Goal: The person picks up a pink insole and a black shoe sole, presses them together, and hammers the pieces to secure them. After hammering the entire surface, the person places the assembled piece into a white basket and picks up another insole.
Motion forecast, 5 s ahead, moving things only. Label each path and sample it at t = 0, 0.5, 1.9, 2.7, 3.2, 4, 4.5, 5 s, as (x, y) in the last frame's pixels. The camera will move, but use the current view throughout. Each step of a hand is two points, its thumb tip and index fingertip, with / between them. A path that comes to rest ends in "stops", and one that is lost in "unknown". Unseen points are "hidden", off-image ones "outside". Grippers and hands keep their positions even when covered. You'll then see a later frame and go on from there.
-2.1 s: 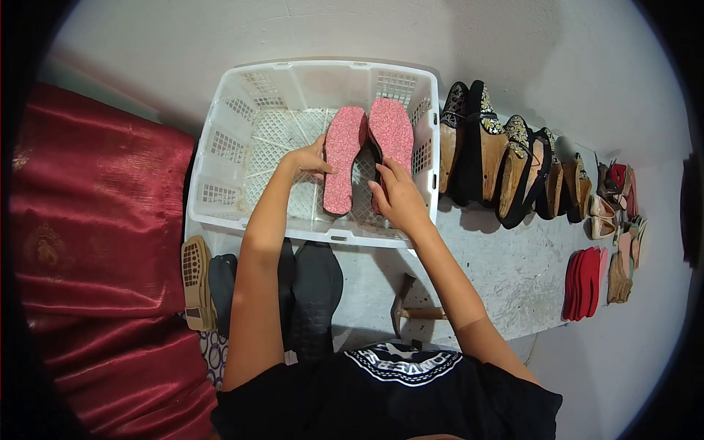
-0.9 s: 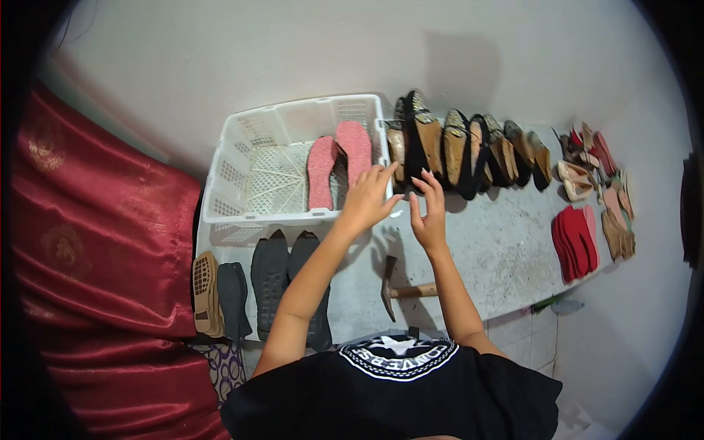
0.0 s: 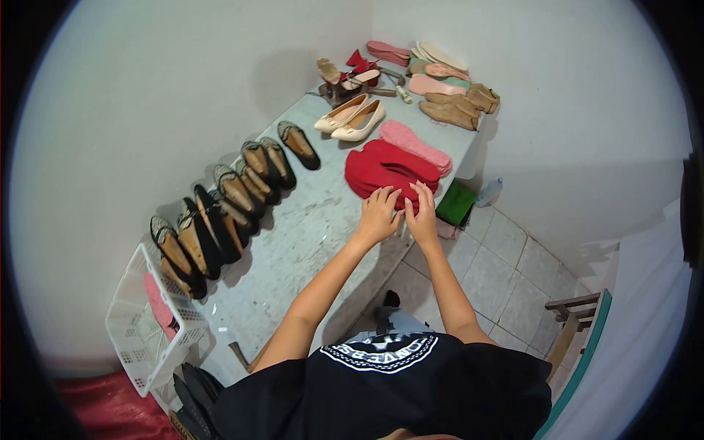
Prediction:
pink patterned insole: (416, 146) (410, 145) (243, 329) (221, 402) (216, 396) (223, 394) (225, 412) (223, 414)
black ribbed shoe sole: (193, 405) (193, 405) (193, 405) (193, 405) (192, 416) (222, 419) (228, 426) (228, 423)
left hand: (399, 214)/(399, 191) (429, 175)/(424, 156) (247, 354)/(236, 349) (197, 430)/(189, 431) (205, 424)/(189, 430) (243, 437)/(240, 437) outside/(240, 430) (235, 439)/(236, 431)
right hand: (408, 201)/(413, 186) (430, 157)/(430, 143) (266, 353)/(255, 333) (228, 415)/(230, 414) (221, 407)/(223, 406) (227, 404)/(228, 403) (230, 423)/(232, 421) (229, 427)/(230, 423)

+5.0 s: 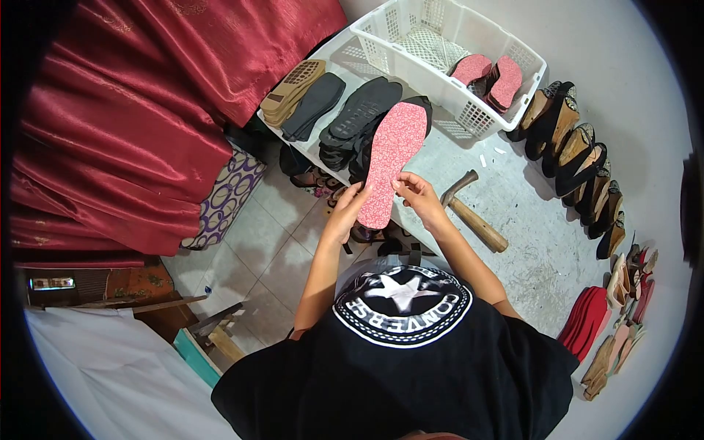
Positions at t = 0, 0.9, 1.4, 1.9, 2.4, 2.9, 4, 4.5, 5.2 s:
pink patterned insole: (391, 163) (419, 173) (435, 154) (455, 133) (444, 144) (453, 147) (437, 152) (425, 166) (408, 185)
black ribbed shoe sole: (380, 169) (400, 174) (437, 186) (429, 181) (428, 185) (429, 187) (427, 189) (432, 187) (367, 227)
left hand: (367, 187)/(370, 182) (386, 207)/(390, 180) (389, 221)/(413, 198) (382, 224)/(390, 176) (370, 219)/(378, 179) (379, 225)/(390, 179) (378, 225)/(391, 178) (422, 219)/(424, 172) (383, 167)/(429, 181)
right hand: (394, 183)/(391, 181) (435, 153)/(419, 147) (462, 135)/(464, 156) (463, 127)/(452, 134) (496, 140)/(459, 132) (492, 141)/(471, 143) (483, 164)/(466, 140) (477, 156)/(466, 141) (453, 146)/(444, 128)

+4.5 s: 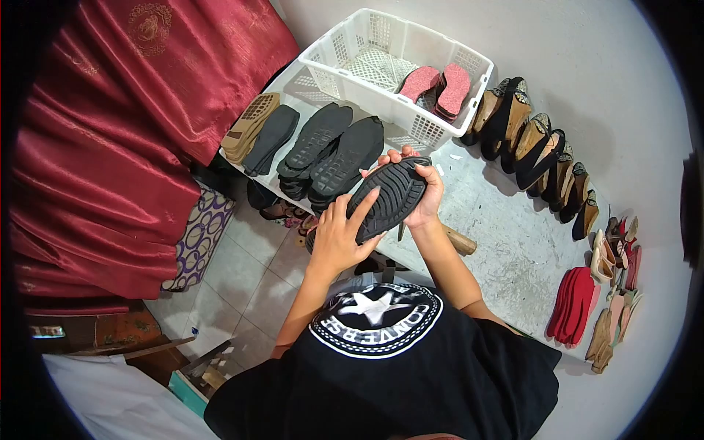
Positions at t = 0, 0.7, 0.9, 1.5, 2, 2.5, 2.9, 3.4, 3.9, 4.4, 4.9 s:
pink patterned insole: (373, 185) (360, 206) (359, 208) (378, 210) (356, 206) (368, 205) (390, 170) (366, 146) (347, 149) (336, 148) (323, 135)
black ribbed shoe sole: (384, 203) (327, 250) (321, 251) (342, 255) (327, 249) (354, 246) (374, 201) (379, 194) (364, 203) (358, 201) (351, 193)
wooden-handled hammer: (450, 236) (450, 236) (450, 236) (450, 236) (450, 236) (429, 226) (438, 225) (417, 211) (429, 214) (419, 234) (409, 252)
left hand: (379, 235)/(372, 191) (333, 192)/(380, 198) (331, 191)/(380, 201) (353, 189)/(403, 197) (332, 189)/(375, 192) (360, 191)/(372, 186) (368, 197)/(350, 182) (382, 202)/(367, 177) (368, 206)/(383, 192) (360, 205)/(378, 190) (346, 196)/(362, 182)
right hand: (421, 167)/(409, 155) (397, 161)/(389, 145) (407, 162)/(390, 144) (443, 159)/(378, 129) (414, 208)/(422, 193) (417, 223)/(422, 209) (421, 199)/(431, 203) (399, 161)/(406, 163) (418, 161)/(420, 158) (425, 184)/(424, 184) (411, 205)/(413, 202)

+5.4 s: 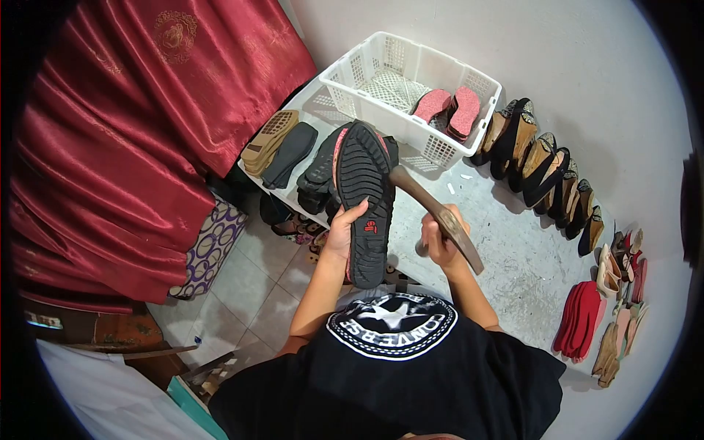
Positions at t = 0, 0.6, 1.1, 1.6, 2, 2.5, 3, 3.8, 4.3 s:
pink patterned insole: (339, 146) (325, 129) (308, 121) (290, 119) (270, 117) (258, 118) (265, 114) (313, 114) (341, 118)
black ribbed shoe sole: (367, 202) (362, 185) (354, 174) (344, 168) (330, 165) (326, 155) (330, 148) (357, 168) (377, 174)
wooden-handled hammer: (438, 223) (440, 243) (439, 245) (438, 264) (435, 274) (423, 298) (404, 316) (389, 347) (367, 407)
left hand: (358, 206)/(374, 192) (357, 177)/(374, 161) (343, 167)/(373, 154) (332, 154)/(359, 143) (317, 148)/(340, 133) (307, 136)/(328, 126) (310, 137)/(330, 129) (309, 159)/(368, 146) (332, 163)/(392, 164)
right hand: (428, 220)/(429, 221) (437, 243)/(430, 242) (432, 233)/(430, 237) (420, 248)/(424, 246) (427, 264)/(430, 258) (410, 273)/(418, 263) (393, 269)/(407, 259) (398, 239)/(408, 233) (395, 227)/(403, 224)

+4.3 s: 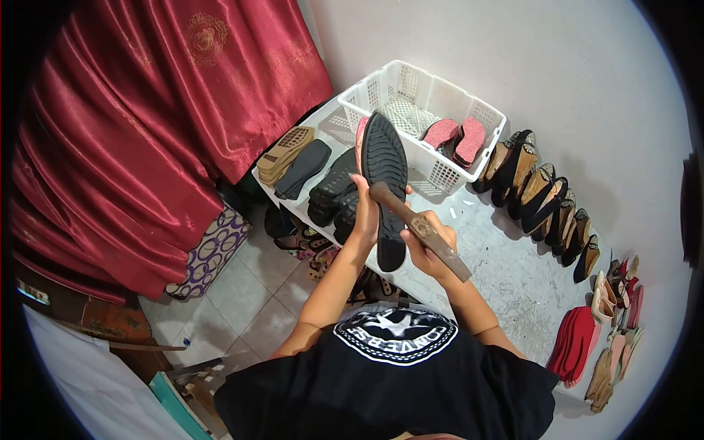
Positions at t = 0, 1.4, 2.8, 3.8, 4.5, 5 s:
pink patterned insole: (361, 134) (373, 148) (373, 140) (368, 132) (348, 118) (349, 112)
black ribbed shoe sole: (388, 187) (388, 202) (386, 194) (384, 188) (375, 170) (375, 166)
wooden-handled hammer: (421, 230) (450, 194) (444, 219) (426, 246) (416, 254) (417, 269)
left hand: (349, 174)/(402, 179) (355, 182)/(404, 186) (354, 173)/(403, 178) (349, 164)/(398, 170) (333, 150)/(388, 151) (335, 146)/(388, 149)
right hand: (402, 231)/(410, 230) (429, 187)/(439, 186) (422, 219)/(430, 218) (402, 247)/(415, 240) (393, 258)/(407, 247) (391, 277)/(408, 263)

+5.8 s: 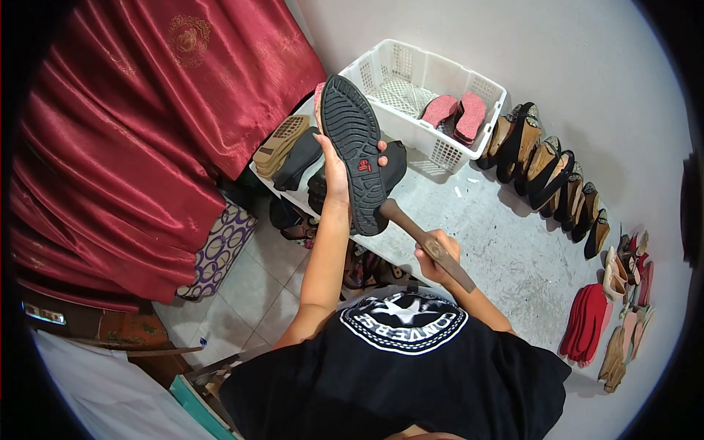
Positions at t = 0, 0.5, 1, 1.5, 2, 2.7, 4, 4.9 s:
pink patterned insole: (319, 101) (313, 119) (339, 136) (348, 149) (377, 179) (376, 185) (396, 198) (384, 176)
black ribbed shoe sole: (357, 152) (350, 167) (369, 182) (382, 184) (374, 208) (361, 212) (378, 221) (370, 207)
wooden-handled hammer: (430, 245) (447, 227) (423, 223) (437, 232) (430, 234) (449, 206) (422, 208) (426, 251)
left hand: (309, 134)/(365, 124) (310, 152)/(361, 145) (331, 164)/(379, 159) (359, 170)/(370, 166) (366, 156)/(386, 151) (348, 171)/(390, 164) (364, 175)/(400, 170) (347, 157)/(399, 157)
right hand: (407, 248)/(417, 241) (425, 202)/(431, 214) (418, 220)/(424, 210) (425, 205)/(425, 217) (403, 225)/(407, 212) (442, 192)/(439, 198) (404, 213)/(416, 203) (402, 261)/(414, 245)

